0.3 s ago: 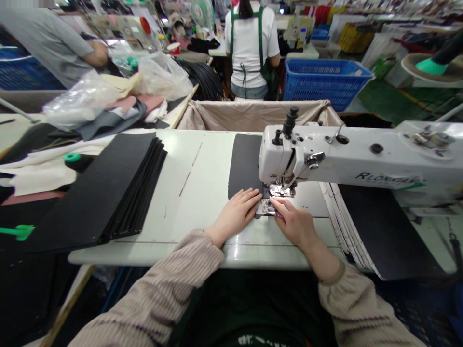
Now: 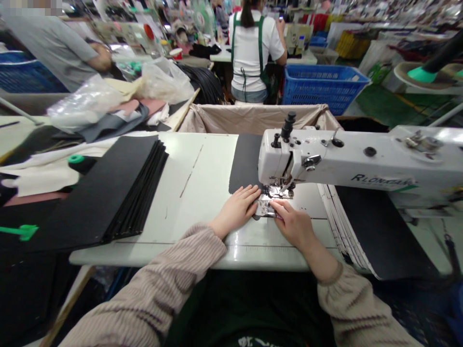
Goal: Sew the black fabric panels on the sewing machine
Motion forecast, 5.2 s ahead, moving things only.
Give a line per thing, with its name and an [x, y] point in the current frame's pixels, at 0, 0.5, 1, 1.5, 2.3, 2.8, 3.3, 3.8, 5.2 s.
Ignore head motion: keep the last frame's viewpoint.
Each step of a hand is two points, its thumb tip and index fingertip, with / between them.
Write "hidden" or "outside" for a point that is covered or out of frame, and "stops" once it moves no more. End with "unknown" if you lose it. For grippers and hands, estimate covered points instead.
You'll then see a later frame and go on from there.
black fabric panel: [247, 163] [248, 162] [247, 165] [222, 190] [232, 252] [243, 256] [239, 258] [226, 274] outside
thread snips: [273, 210] [274, 210] [274, 210] [274, 211] [315, 265] [299, 277] [314, 271] [305, 269] [336, 263]
left hand: [257, 205]/[263, 192] [259, 205]/[263, 191] [259, 206]/[262, 190] [225, 205]/[221, 195] [279, 270]/[283, 248] [286, 271]/[285, 271] [229, 299]/[218, 306] [172, 276]/[180, 267] [157, 271]/[169, 255]
right hand: [277, 215]/[270, 202] [277, 215]/[271, 202] [276, 215]/[271, 202] [278, 215]/[271, 204] [315, 272]/[313, 271] [300, 284]/[303, 287] [303, 276]/[309, 272] [301, 273]/[293, 261] [317, 277]/[312, 262]

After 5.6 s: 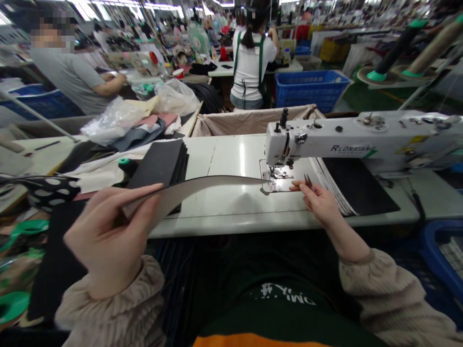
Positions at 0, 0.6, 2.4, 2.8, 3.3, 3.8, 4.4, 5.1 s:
black fabric panel: [246, 221] [227, 203] [152, 177] stops
black fabric panel: [358, 183] [358, 183] [358, 183] [357, 182] [302, 205] [252, 223] [257, 215] [263, 213]
thread snips: [310, 184] [301, 170] [363, 219] [375, 211] [296, 252] [269, 185] [276, 187] [276, 188]
right hand: [301, 187]/[295, 186] [291, 163]/[290, 170] [354, 218]/[354, 196] [365, 211]/[363, 208] [295, 253]/[289, 251] [274, 187]/[266, 177] [281, 188]/[276, 182] [280, 189]/[274, 180]

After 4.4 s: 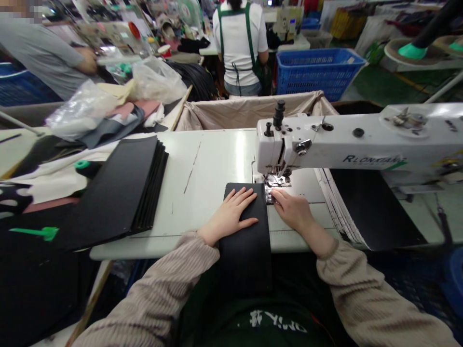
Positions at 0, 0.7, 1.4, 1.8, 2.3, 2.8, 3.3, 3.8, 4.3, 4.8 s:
black fabric panel: [245, 235] [252, 231] [252, 231] [251, 227] [248, 214] [248, 197] [248, 182] [246, 171] [245, 160] [244, 156]
left hand: [257, 220]/[259, 195] [263, 215]/[264, 190] [263, 214]/[264, 190] [260, 210]/[266, 195] [259, 209]/[265, 195] [258, 208]/[265, 195] [257, 205]/[264, 195] [256, 204]/[264, 194] [260, 201]/[261, 186] [261, 198]/[261, 183]

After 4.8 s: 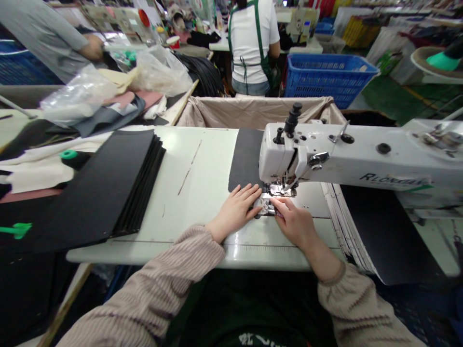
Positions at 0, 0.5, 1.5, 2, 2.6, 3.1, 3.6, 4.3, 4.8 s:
black fabric panel: [247, 160] [248, 158] [247, 160] [199, 212] [228, 246] [232, 248] [234, 248] [233, 244] [232, 244]
thread snips: [273, 209] [274, 208] [274, 210] [276, 208] [323, 264] [299, 279] [297, 271] [301, 269] [301, 270]
left hand: [262, 208]/[263, 191] [261, 202]/[264, 190] [259, 197]/[262, 182] [204, 239]/[204, 229] [272, 277]/[273, 249] [283, 272]/[281, 271] [284, 276]/[285, 277] [282, 270]/[285, 269] [291, 266]/[291, 262]
right hand: [278, 213]/[271, 199] [278, 213]/[271, 199] [278, 213]/[272, 200] [279, 213]/[273, 202] [316, 264]/[312, 257] [302, 288]/[303, 289] [301, 280]/[303, 288] [301, 278]/[302, 280] [303, 280]/[304, 283]

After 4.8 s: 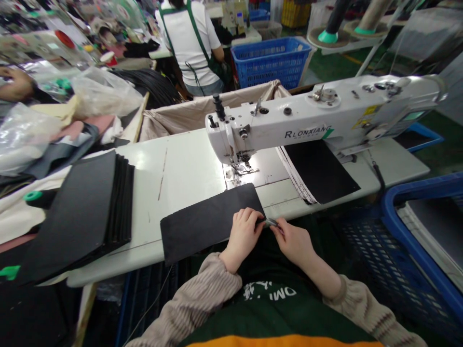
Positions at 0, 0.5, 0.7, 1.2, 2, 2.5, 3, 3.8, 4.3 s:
black fabric panel: [212, 222] [214, 220] [215, 220] [217, 220] [217, 220] [217, 221] [209, 223] [178, 240] [135, 309]
thread snips: [272, 223] [270, 223] [275, 221] [272, 224] [272, 225] [272, 224] [276, 219] [267, 214] [272, 202]
left hand: [263, 222]/[263, 219] [261, 222]/[263, 219] [261, 223]/[263, 219] [263, 220]/[263, 221] [262, 223]/[263, 220] [263, 218]/[263, 220] [265, 226]/[265, 227] [151, 258]/[159, 249] [111, 252]/[131, 236]
right hand: [274, 228]/[277, 231] [272, 228]/[275, 230] [273, 226]/[275, 228] [273, 228]/[277, 232] [273, 229]/[277, 232] [273, 228]/[276, 231] [276, 224]/[279, 226] [265, 218]/[258, 214] [259, 211]/[265, 214]

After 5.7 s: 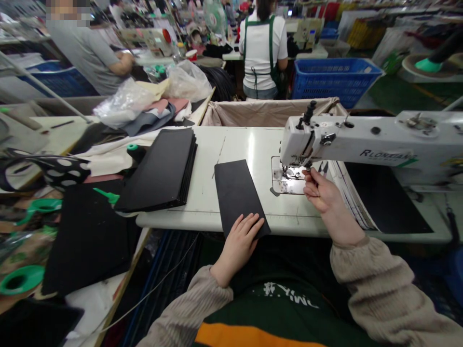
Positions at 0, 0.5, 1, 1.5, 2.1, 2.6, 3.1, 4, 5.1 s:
black fabric panel: [239, 196] [221, 179] [125, 107] [157, 166] [164, 166] stops
black fabric panel: [386, 197] [386, 197] [386, 197] [386, 197] [378, 198] [384, 195] [374, 214] [264, 214] [272, 212]
thread snips: [323, 171] [323, 169] [316, 195] [382, 235] [388, 252] [398, 235] [352, 215] [295, 190] [287, 189]
left hand: [256, 237]/[266, 220] [212, 193]/[213, 185] [83, 131]/[86, 111] [178, 210]/[181, 191] [274, 197]/[276, 194] [353, 189]/[355, 191] [351, 187]/[360, 195] [262, 201]/[260, 181] [282, 197]/[285, 180]
right hand: [310, 165]/[309, 173] [310, 165]/[309, 174] [304, 196]/[297, 193] [368, 232]/[374, 213] [397, 246]/[383, 229] [387, 230]/[379, 226] [370, 278]/[352, 259] [302, 197]/[294, 188] [293, 191]/[285, 179]

